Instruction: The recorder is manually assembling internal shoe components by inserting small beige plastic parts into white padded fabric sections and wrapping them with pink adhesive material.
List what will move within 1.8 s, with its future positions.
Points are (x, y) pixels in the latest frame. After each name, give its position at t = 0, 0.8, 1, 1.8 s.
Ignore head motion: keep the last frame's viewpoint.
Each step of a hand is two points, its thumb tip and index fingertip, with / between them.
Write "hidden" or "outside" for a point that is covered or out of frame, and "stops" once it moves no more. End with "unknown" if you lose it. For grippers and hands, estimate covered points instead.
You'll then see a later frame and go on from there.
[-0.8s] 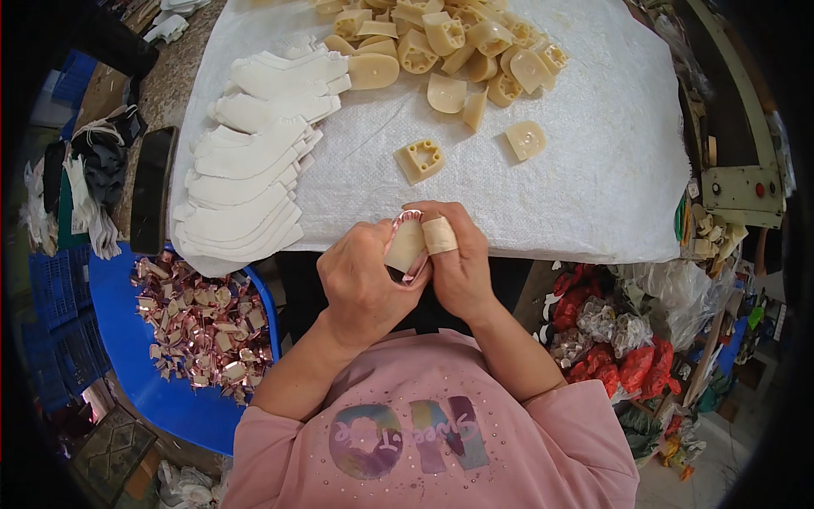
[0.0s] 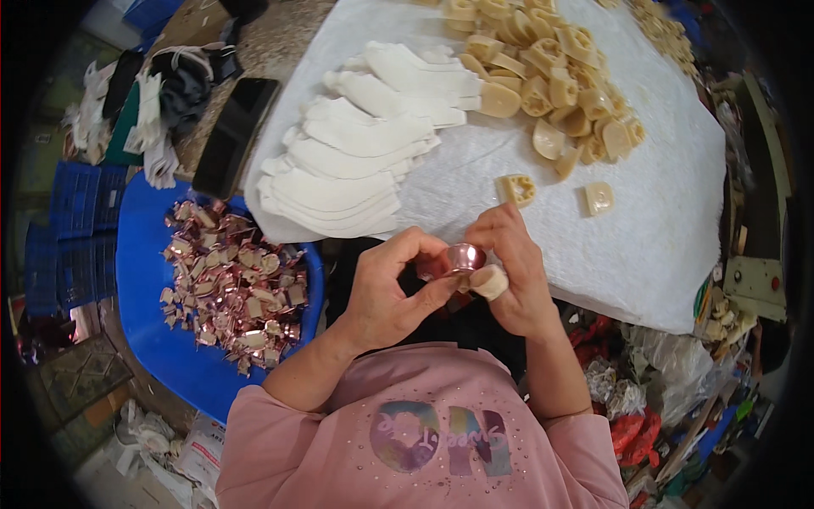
white-backed fabric wrap piece: (362, 131) (362, 131) (331, 139) (519, 195)
left hand: (451, 277)/(439, 259) (290, 203)/(274, 162) (332, 176)/(301, 112) (373, 186)/(360, 106)
right hand: (457, 270)/(469, 244) (394, 140)/(376, 116) (347, 132)/(338, 121) (523, 164)/(537, 149)

